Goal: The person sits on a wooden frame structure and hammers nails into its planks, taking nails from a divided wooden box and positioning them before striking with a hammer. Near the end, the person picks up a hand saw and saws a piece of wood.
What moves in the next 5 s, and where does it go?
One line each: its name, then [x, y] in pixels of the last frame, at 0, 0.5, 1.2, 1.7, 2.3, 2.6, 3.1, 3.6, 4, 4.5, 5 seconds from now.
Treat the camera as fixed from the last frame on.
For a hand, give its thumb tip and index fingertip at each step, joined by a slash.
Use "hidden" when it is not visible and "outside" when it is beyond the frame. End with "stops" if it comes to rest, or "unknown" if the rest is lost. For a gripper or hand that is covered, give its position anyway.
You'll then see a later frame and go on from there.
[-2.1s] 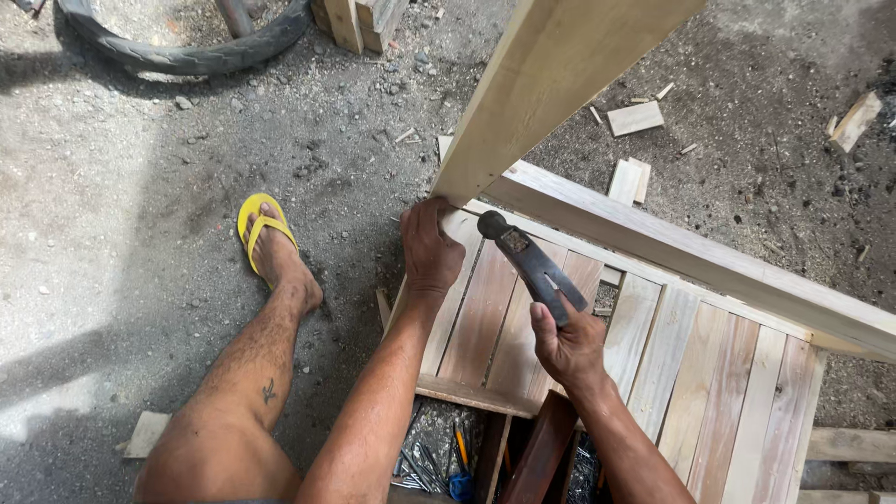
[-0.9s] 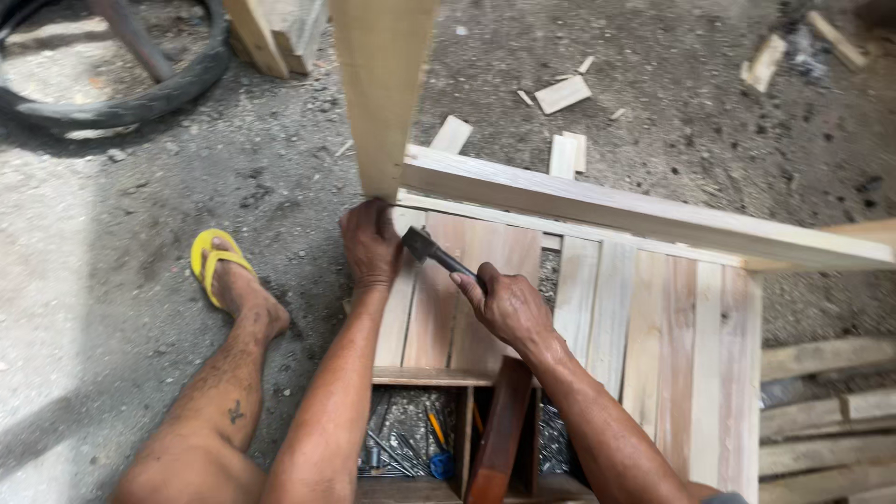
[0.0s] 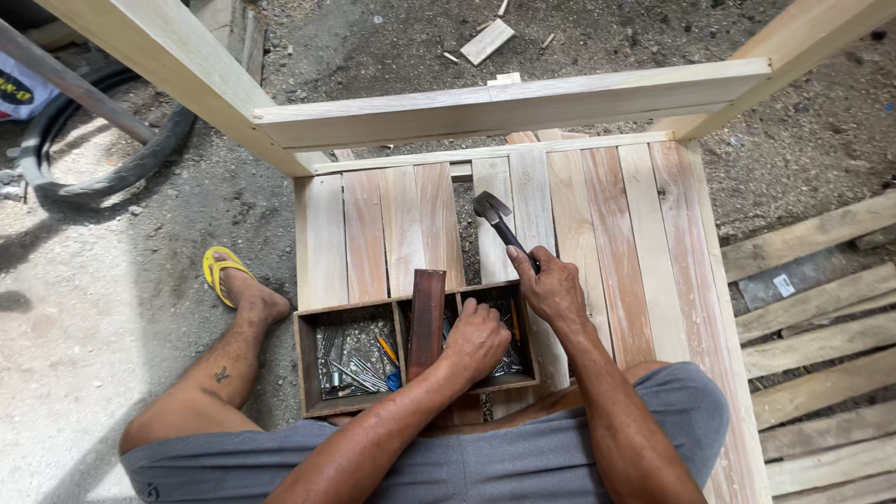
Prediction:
claw hammer with black handle: [504, 232] [497, 239] [501, 249] [422, 202] [401, 192] [399, 197] [493, 222] [516, 236] [503, 239] stops
left hand: [495, 336]/[488, 336] [494, 308]/[491, 302] [467, 253]/[469, 253] [365, 176]/[364, 171] [376, 184]/[374, 177] [374, 188]/[372, 176] [458, 246]/[462, 249] [504, 335]/[493, 333] [494, 324]/[499, 324] [514, 342]/[506, 344] [512, 312]/[516, 307]
right hand: [511, 249]/[527, 270] [505, 255]/[520, 274] [508, 265]/[524, 280] [426, 216]/[450, 231] [409, 206]/[432, 225] [405, 211]/[425, 229] [498, 239]/[514, 261] [523, 252]/[535, 275] [510, 256]/[521, 278] stops

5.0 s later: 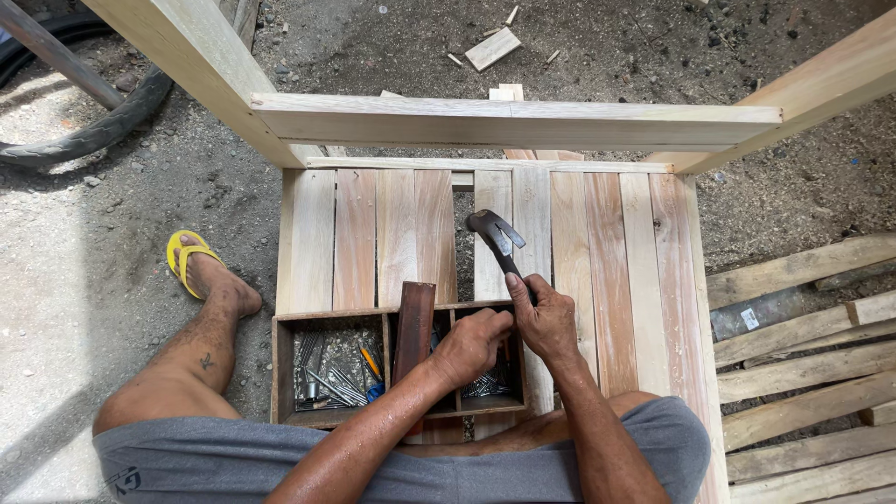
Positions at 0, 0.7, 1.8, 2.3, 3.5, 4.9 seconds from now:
claw hammer with black handle: [504, 260] [507, 261] [440, 203] [444, 213] [509, 257] [504, 266]
left hand: [502, 332]/[506, 328] [486, 311]/[498, 314] [405, 187]/[406, 182] [400, 190]/[402, 179] [474, 329]/[465, 323] [431, 234]/[436, 239]
right hand: [511, 279]/[516, 300] [515, 280]/[519, 304] [447, 219]/[463, 244] [446, 228]/[460, 245] [514, 276]/[525, 297] [511, 286]/[516, 311]

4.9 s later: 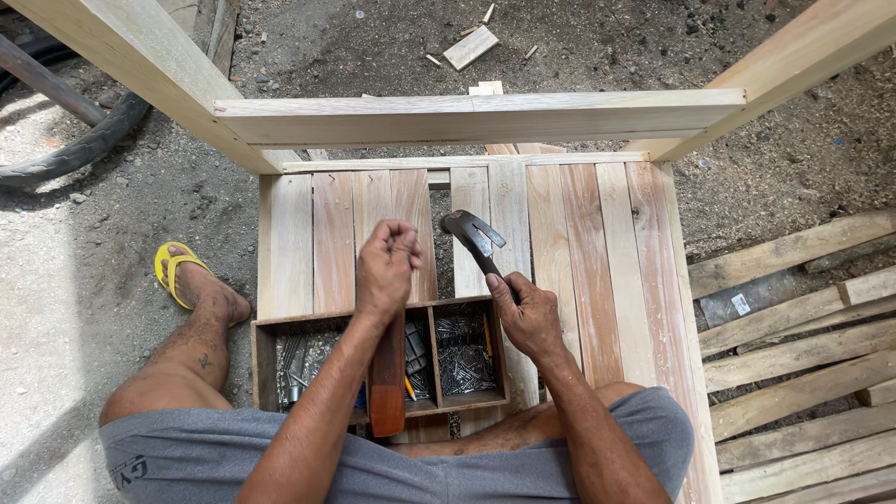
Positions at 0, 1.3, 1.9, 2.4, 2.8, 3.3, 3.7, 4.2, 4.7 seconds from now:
claw hammer with black handle: [484, 260] [460, 214] [459, 220] [512, 253] [494, 254] [496, 247] [503, 246] [515, 208] [522, 213]
left hand: [410, 232]/[415, 237] [416, 190]/[416, 183] [412, 186]/[420, 184] [473, 323]/[471, 324] [469, 333]/[462, 327] [463, 331]/[478, 312] [468, 279]/[477, 268] [457, 182]/[460, 175] [469, 189]/[471, 184]
right hand: [492, 280]/[499, 305] [459, 224]/[470, 241] [461, 233]/[474, 254] [512, 267]/[522, 284] [501, 270]/[511, 289] [503, 265]/[511, 284] [510, 263]/[515, 281] [518, 225]/[522, 250] [524, 230]/[527, 252]

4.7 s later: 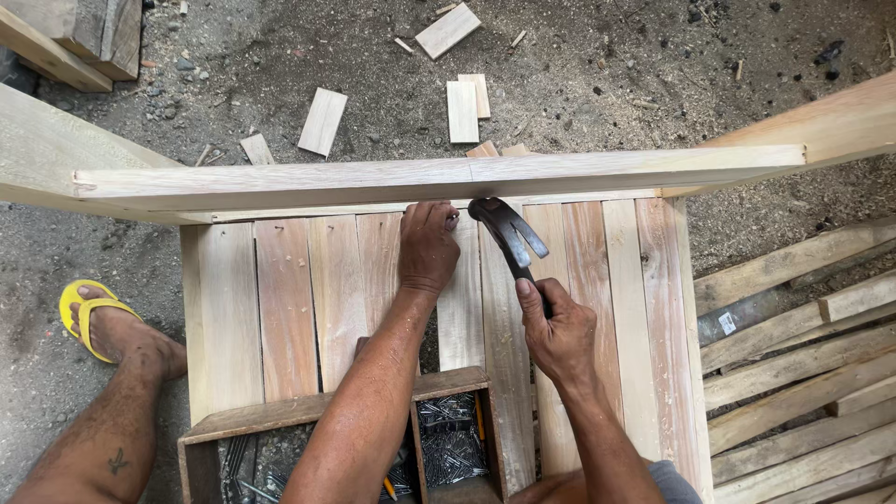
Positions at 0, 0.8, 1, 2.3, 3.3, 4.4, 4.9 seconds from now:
claw hammer with black handle: [517, 262] [525, 279] [511, 271] [515, 279] [513, 270] [535, 260] [528, 263]
left hand: [450, 220]/[453, 214] [453, 223]/[455, 214] [450, 224]/[454, 212] [465, 379]/[465, 368] [445, 384]/[436, 389] [479, 226]/[486, 215] [479, 225]/[486, 211]
right hand: [520, 287]/[521, 306] [512, 297]/[512, 291] [512, 299]/[512, 302] [523, 312]/[529, 326] [528, 307]/[526, 326] [545, 286]/[541, 319] [535, 287]/[533, 319]

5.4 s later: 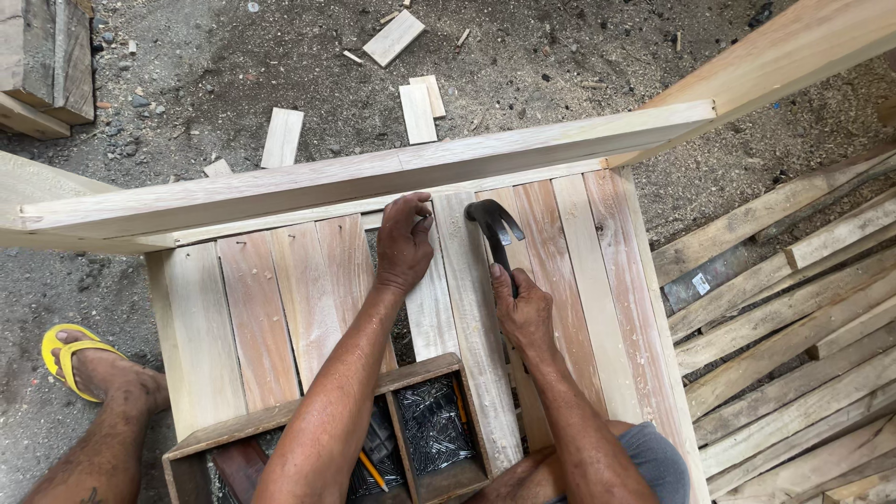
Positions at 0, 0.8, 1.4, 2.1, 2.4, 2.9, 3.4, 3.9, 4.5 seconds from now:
claw hammer with black handle: [498, 252] [485, 255] [468, 254] [494, 250] stops
left hand: [426, 218]/[428, 199] [445, 217]/[441, 213] [426, 261]/[427, 253] [434, 370]/[437, 362] [338, 354]/[318, 314] outside outside outside unknown
right hand: [494, 270]/[501, 296] [480, 281]/[499, 290] [460, 296]/[469, 283] [415, 329]/[425, 313] [349, 362]/[356, 313] outside outside outside unknown

